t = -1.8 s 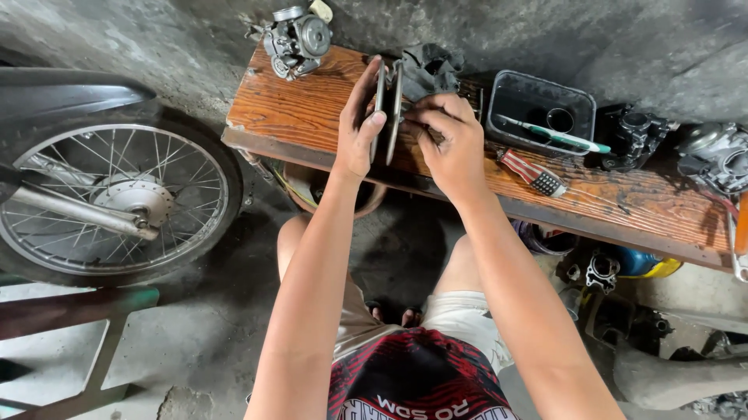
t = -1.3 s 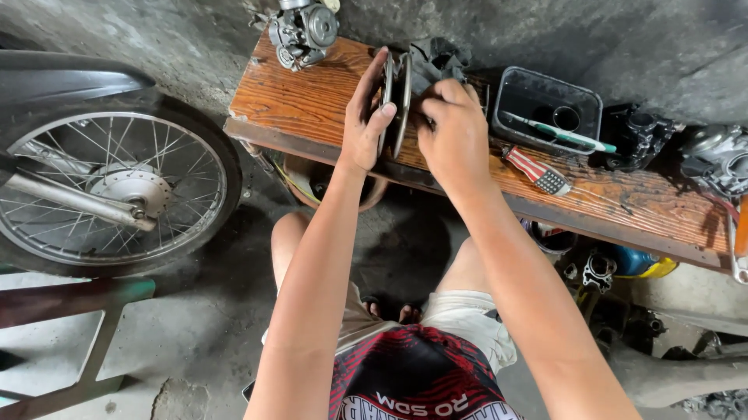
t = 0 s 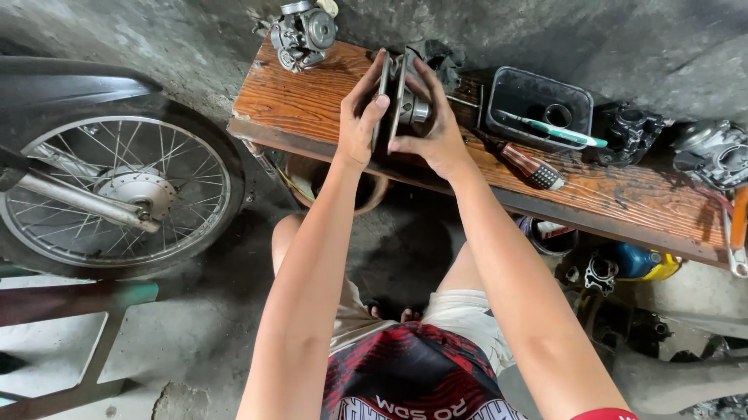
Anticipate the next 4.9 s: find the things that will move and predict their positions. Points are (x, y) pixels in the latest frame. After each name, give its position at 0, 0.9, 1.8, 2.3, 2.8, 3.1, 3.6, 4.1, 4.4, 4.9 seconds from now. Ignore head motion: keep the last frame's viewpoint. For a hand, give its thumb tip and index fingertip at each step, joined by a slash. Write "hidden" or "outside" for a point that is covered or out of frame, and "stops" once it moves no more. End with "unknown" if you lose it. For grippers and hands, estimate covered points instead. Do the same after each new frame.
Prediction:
metal pulley assembly: (397, 104) (401, 101) (409, 94) (410, 91) (417, 89) (420, 89) (417, 91) stops
left hand: (386, 102)/(383, 57) (390, 108)/(391, 54) (405, 104)/(401, 46) (413, 97)/(403, 44) (419, 104)/(422, 50) (413, 107)/(422, 52) (403, 112)/(420, 53) (417, 91)/(419, 46) (414, 68)/(422, 43) (412, 59)/(405, 36)
right hand: (389, 151)/(416, 61) (387, 147)/(421, 68) (390, 140)/(429, 66) (390, 138)/(432, 65) (397, 137)/(435, 66) (398, 141)/(438, 66) (384, 144)/(432, 66) (385, 139)/(436, 60) (418, 108)/(432, 62) (418, 106)/(424, 73)

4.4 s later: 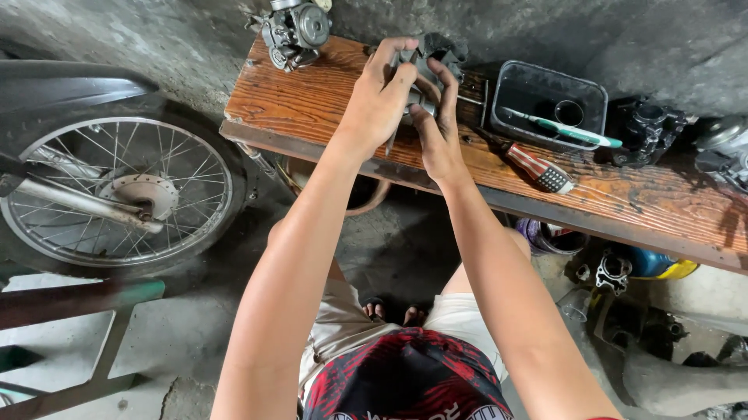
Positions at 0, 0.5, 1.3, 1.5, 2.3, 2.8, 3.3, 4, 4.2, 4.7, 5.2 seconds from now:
metal pulley assembly: (409, 93) (409, 92) (390, 95) (396, 98) (408, 115) (409, 124) (408, 127) (408, 129) (407, 127) (413, 127) (406, 119)
left hand: (408, 72)/(417, 43) (405, 63)/(399, 36) (394, 113)/(377, 69) (399, 122)/(382, 67) (409, 137)/(395, 82) (408, 139)/(400, 86) (406, 138)/(403, 86) (403, 138)/(398, 84) (394, 127)/(395, 84) (387, 106)/(405, 77) (406, 137)/(395, 78)
right hand: (415, 113)/(429, 63) (415, 111)/(421, 76) (368, 136)/(426, 55) (372, 138)/(432, 59) (383, 159)/(445, 73) (387, 179)/(452, 77) (426, 144)/(448, 84) (414, 161)/(441, 82) (391, 193)/(449, 74) (394, 186)/(438, 79) (388, 189)/(455, 67)

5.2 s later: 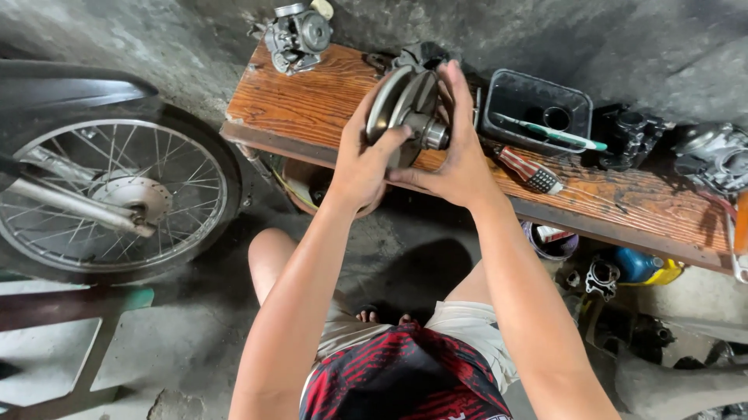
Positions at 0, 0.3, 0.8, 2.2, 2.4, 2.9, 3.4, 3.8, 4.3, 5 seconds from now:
metal pulley assembly: (404, 117) (403, 103) (411, 99) (414, 104) (413, 101) (417, 99) (394, 88) (379, 85) stops
gray rag: (422, 56) (422, 56) (422, 56) (422, 56) (422, 56) (422, 56) (422, 56) (422, 56) (422, 56) (485, 46)
small metal pin: hidden hidden hidden hidden (451, 135) (443, 134) (440, 132) (445, 135) (458, 129) (467, 128)
left hand: (404, 134)/(394, 79) (394, 137)/(393, 74) (396, 110)/(397, 80) (386, 111)/(388, 97) (385, 110)/(386, 95) (386, 111)/(387, 92) (369, 109)/(374, 88) (379, 108)/(376, 85) (433, 94)/(452, 72) (453, 34)/(450, 28)
right hand: (387, 184)/(450, 68) (421, 126)/(417, 137) (400, 130)/(419, 111) (454, 145)/(454, 141) (457, 142)/(455, 138) (443, 140)/(447, 135) (444, 133)/(443, 131) (443, 138)/(450, 131) (460, 133)/(463, 129) (467, 136)/(469, 133)

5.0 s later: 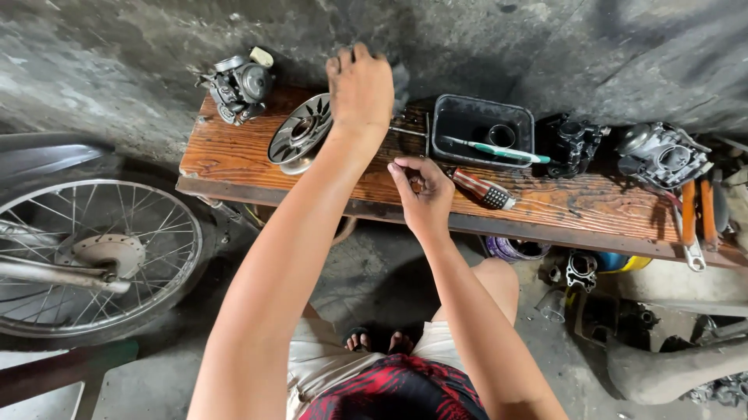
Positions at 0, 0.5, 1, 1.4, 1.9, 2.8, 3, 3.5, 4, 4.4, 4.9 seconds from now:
gray rag: (397, 86) (360, 178) (374, 214) (381, 227) (377, 232) (386, 232) (388, 230) (388, 234) (385, 230) (380, 237) (384, 237)
small metal pin: (393, 162) (387, 179) (380, 198) (382, 203) (383, 210) hidden hidden (392, 205) (386, 208) (378, 214) (381, 214)
left hand: (374, 76)/(370, 71) (343, 170)/(336, 168) (356, 201)/(377, 194) (381, 206)/(378, 205) (366, 202)/(371, 199) (378, 209)/(345, 238) (374, 209)/(340, 238) (371, 209)/(341, 236) (373, 211)/(364, 212) (369, 213)/(336, 233) (369, 217)/(344, 232)
right hand: (393, 170)/(396, 166) (399, 168)/(403, 161) (379, 205)/(384, 199) (383, 212)/(386, 202) (380, 221)/(389, 203) (395, 209)/(386, 203) (399, 206)/(384, 202) (395, 208)/(395, 203) (392, 212)/(390, 207) (383, 218)/(383, 210) (382, 220)/(385, 211)

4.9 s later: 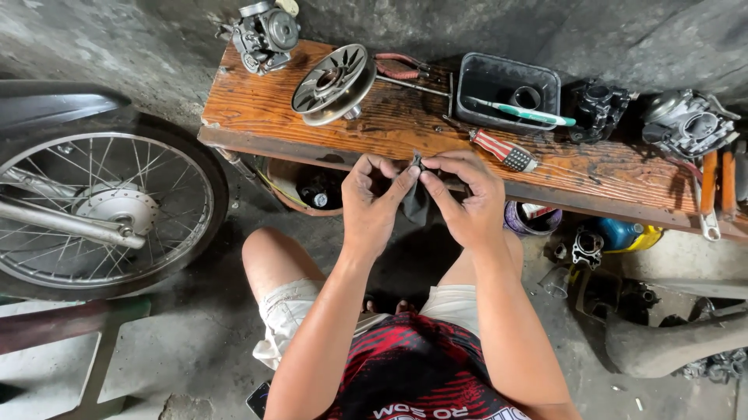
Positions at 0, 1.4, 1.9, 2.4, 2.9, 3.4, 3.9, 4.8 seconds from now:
metal pulley assembly: (334, 85) (334, 85) (333, 80) (330, 83) (325, 80) stops
gray rag: (416, 195) (416, 50) (398, 54) stops
small metal pin: (420, 167) (408, 142) (395, 140) (393, 136) (345, 105) (345, 107) hidden hidden
left hand: (408, 170)/(381, 184) (419, 22)/(420, 10) (343, 114)/(336, 82) (319, 115)/(311, 89) (318, 112)/(306, 90) (317, 111)/(305, 89) (315, 110)/(302, 81) (318, 108)/(299, 89)
right hand: (420, 173)/(424, 164) (409, 148)/(411, 136) (395, 147)/(400, 137) (392, 141)/(398, 133) (343, 108)/(349, 102) (344, 109)/(348, 104) (340, 107)/(345, 101) (338, 104)/(347, 102)

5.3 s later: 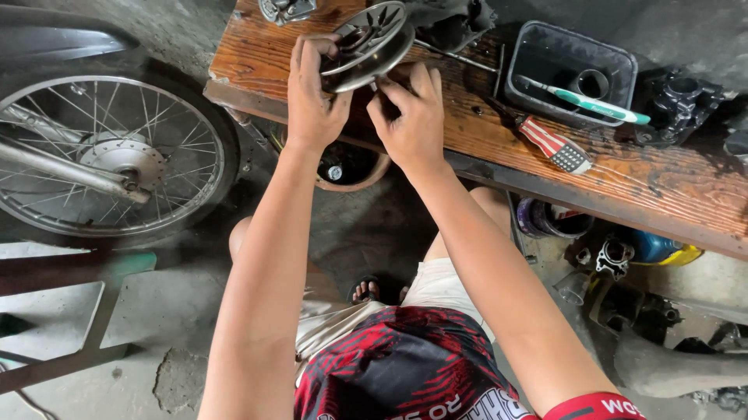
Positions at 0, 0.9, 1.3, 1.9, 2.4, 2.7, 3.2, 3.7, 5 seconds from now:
gray rag: (453, 22) (453, 22) (453, 22) (453, 22) (453, 22) outside (493, 156) (519, 183) (482, 214)
small metal pin: (477, 111) (477, 111) (482, 110) (454, 123) (414, 111) (416, 118) (443, 133) (485, 160) (486, 170)
left hand: (351, 79)/(336, 54) (357, 81)/(334, 52) (373, 87)/(338, 37) (448, 126)/(455, 112) (412, 117)/(404, 105) (412, 126)/(406, 115) (442, 143)/(438, 125) (494, 163)/(495, 152) (477, 183)/(499, 176)
right hand: (376, 96)/(376, 84) (485, 124)/(485, 115) (484, 117)/(487, 113) (454, 125)/(448, 127) (471, 70)/(462, 49) (480, 24)/outside (507, 107)/(564, 87) (515, 175)/(522, 150) (502, 183)/(504, 179)

